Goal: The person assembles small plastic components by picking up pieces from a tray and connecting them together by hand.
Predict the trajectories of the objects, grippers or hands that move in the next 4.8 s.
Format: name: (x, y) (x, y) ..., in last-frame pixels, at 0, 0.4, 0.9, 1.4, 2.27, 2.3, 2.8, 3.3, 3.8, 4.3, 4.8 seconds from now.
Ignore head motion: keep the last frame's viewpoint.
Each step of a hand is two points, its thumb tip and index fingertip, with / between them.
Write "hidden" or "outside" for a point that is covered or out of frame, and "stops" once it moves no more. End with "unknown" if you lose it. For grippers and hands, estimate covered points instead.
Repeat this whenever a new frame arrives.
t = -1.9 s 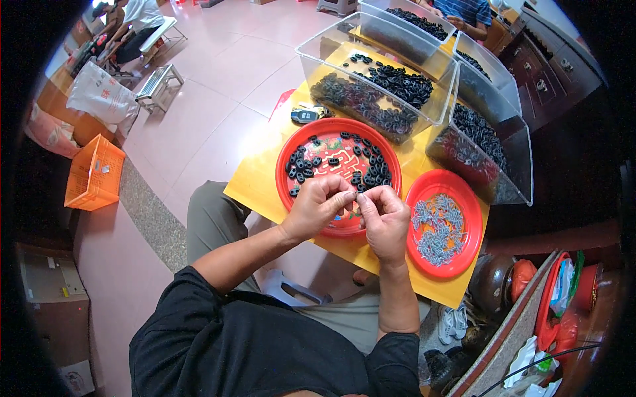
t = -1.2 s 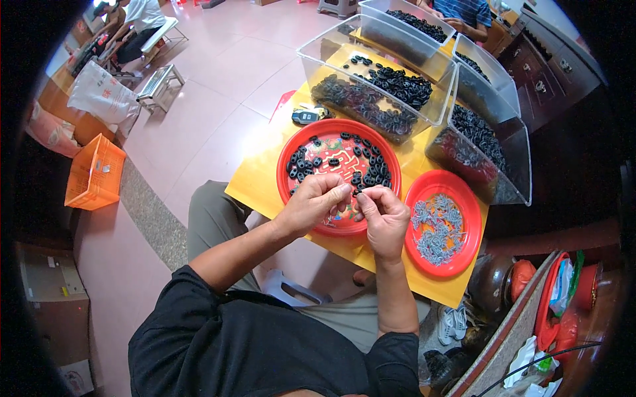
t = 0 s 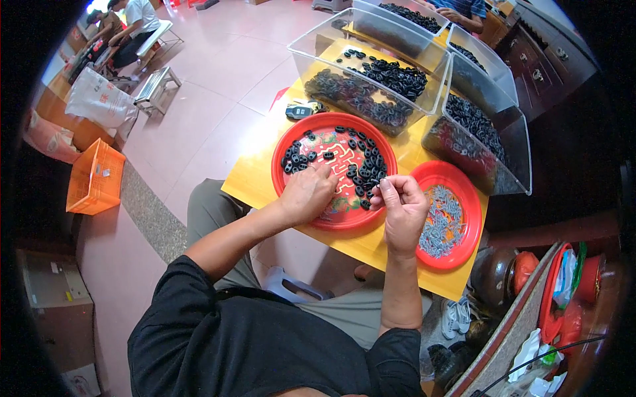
black plastic inner piece: (381, 181) (379, 180) (368, 185) (364, 186) (357, 188) (357, 188) (353, 190) (350, 204) (356, 198) hidden hidden
black plastic oval shell: hidden hidden (349, 185) (349, 186) (351, 187) (350, 187) (347, 191) (347, 206) (355, 200) hidden hidden
left hand: (331, 192)/(326, 185) (330, 182)/(328, 179) (343, 184)/(346, 190) (343, 183)/(345, 191) (346, 188)/(347, 194) (345, 188)/(347, 194) (343, 192)/(340, 197) (344, 203)/(337, 211) (345, 196)/(338, 206) (318, 181)/(314, 179) (354, 168)/(353, 162)
right hand: (385, 180)/(383, 184) (383, 180)/(381, 185) (370, 184)/(370, 191) (365, 187)/(368, 195) (359, 187)/(361, 196) (359, 187)/(361, 196) (355, 190)/(359, 196) (350, 211)/(347, 195) (359, 199)/(359, 190) (515, 139)/(522, 128) (416, 182)/(419, 176)

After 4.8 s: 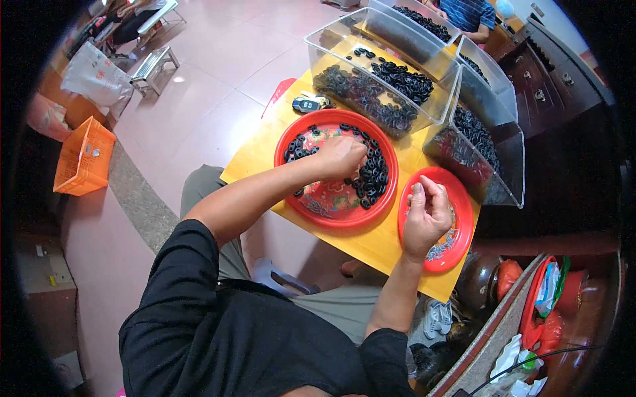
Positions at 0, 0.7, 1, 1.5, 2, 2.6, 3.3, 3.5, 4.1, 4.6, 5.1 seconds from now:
black plastic inner piece: hidden (369, 177) (391, 181) (391, 179) (378, 181) (359, 184) (347, 185) (346, 185) (387, 179) (389, 180) (375, 182)
left hand: (355, 167)/(354, 160) (366, 178)/(363, 183) (327, 200)/(327, 195) (331, 200)/(330, 196) (327, 195)/(331, 192) (336, 189)/(338, 188) (342, 187)/(341, 191) (344, 189)/(341, 190) (339, 178)/(340, 170) (344, 175)/(339, 168) (349, 181)/(351, 182)
right hand: (417, 187)/(421, 181) (371, 180)/(373, 177) (396, 179)/(396, 178) (395, 179)/(397, 178) (381, 180)/(381, 179) (363, 185)/(361, 180) (350, 190)/(350, 185) (352, 188)/(351, 183) (389, 183)/(387, 176) (391, 183)/(391, 176) (376, 187)/(376, 181)

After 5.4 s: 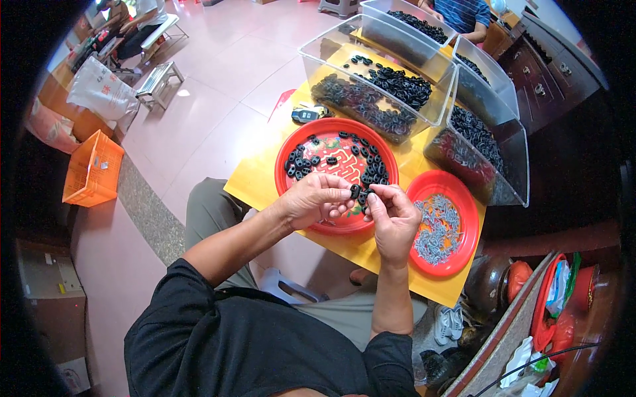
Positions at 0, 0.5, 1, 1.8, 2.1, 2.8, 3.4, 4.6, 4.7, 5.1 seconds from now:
black plastic inner piece: (369, 191) (364, 193) (360, 201) (354, 216) (389, 196) hidden hidden hidden hidden hidden
black plastic oval shell: (355, 192) (358, 193) (355, 200) (351, 218) (384, 198) hidden hidden hidden hidden hidden
left hand: (347, 190)/(349, 192) (352, 195)/(352, 201) (353, 202)/(346, 207) (350, 218)/(344, 222) (350, 191)/(345, 198) (304, 178)/(301, 177) (254, 164)/(252, 154) (261, 167)/(254, 157) stops
right hand: (372, 195)/(371, 187) (366, 197)/(367, 192) (361, 204)/(363, 191) (350, 223)/(352, 210) (387, 201)/(389, 189) (404, 179)/(403, 178) (349, 147)/(351, 141) (342, 158)/(334, 155) (346, 161)/(339, 159) (326, 161)/(314, 153)

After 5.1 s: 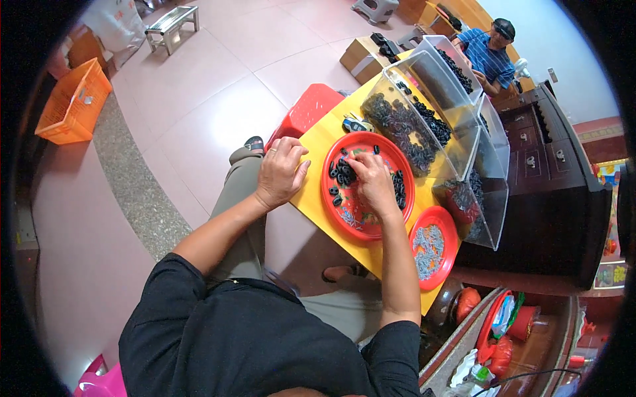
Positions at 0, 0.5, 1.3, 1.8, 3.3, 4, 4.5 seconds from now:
small metal spring: hidden hidden hidden (385, 198) (377, 175) (375, 176) (376, 184)
left hand: (306, 162)/(304, 152) (306, 163)/(303, 156) (307, 163)/(303, 155) (381, 196)/(375, 196) (373, 174)/(368, 177) (369, 176)/(366, 177) (371, 184)/(368, 186)
right hand: (361, 174)/(351, 163) (382, 221)/(384, 216) (365, 215)/(371, 214) (388, 200)/(391, 201) (370, 190)/(372, 185) (374, 192)/(379, 188) (383, 198)/(386, 196)

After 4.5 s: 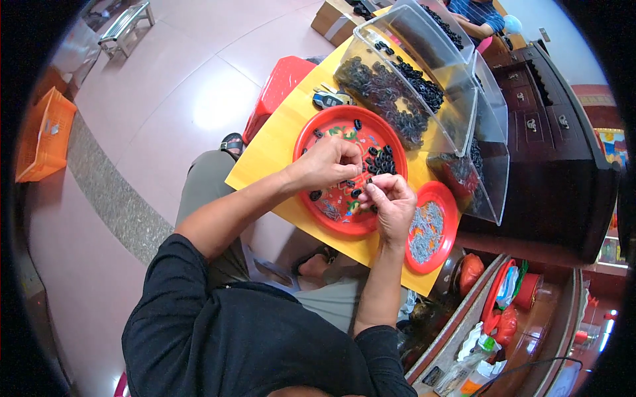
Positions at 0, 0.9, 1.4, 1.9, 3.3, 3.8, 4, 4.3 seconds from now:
black plastic inner piece: (369, 182) (374, 179) (373, 179) (376, 183) (395, 208) (399, 212) (399, 209) (397, 206)
small metal spring: (361, 169) (370, 176) (370, 178) hidden hidden hidden hidden hidden
left hand: (355, 170)/(351, 172) (367, 173)/(364, 178) (367, 179)/(364, 183) (370, 181)/(368, 181) (358, 196)/(354, 190) (379, 202)/(374, 198) (378, 198)/(375, 195) (376, 195)/(377, 195)
right hand: (370, 184)/(374, 181) (376, 182)/(376, 183) (374, 182)/(374, 184) (382, 184)/(381, 187) (395, 211)/(397, 212) (399, 214)/(400, 216) (400, 212)/(400, 214) (398, 208)/(398, 214)

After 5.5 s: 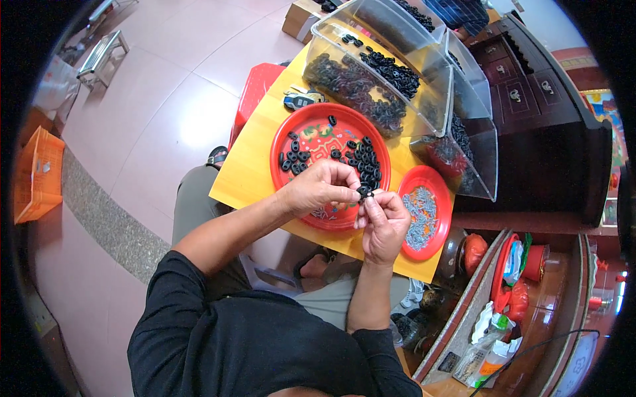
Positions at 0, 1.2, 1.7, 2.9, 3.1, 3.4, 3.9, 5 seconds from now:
black plastic inner piece: (370, 195) (361, 198) (362, 193) hidden hidden hidden hidden (360, 203)
left hand: (358, 195)/(354, 194) (350, 201)/(347, 198) (351, 198)/(349, 195) (353, 184)/(347, 193) (352, 184)/(345, 188) (351, 183)/(346, 189) (351, 183)/(345, 191) (354, 197)/(348, 199)
right hand: (370, 197)/(373, 203) (361, 200)/(363, 202) (360, 196)/(363, 198) (367, 206)/(367, 197) (368, 207)/(369, 198) (367, 205)/(368, 197) (367, 203)/(368, 196) (356, 209)/(364, 187)

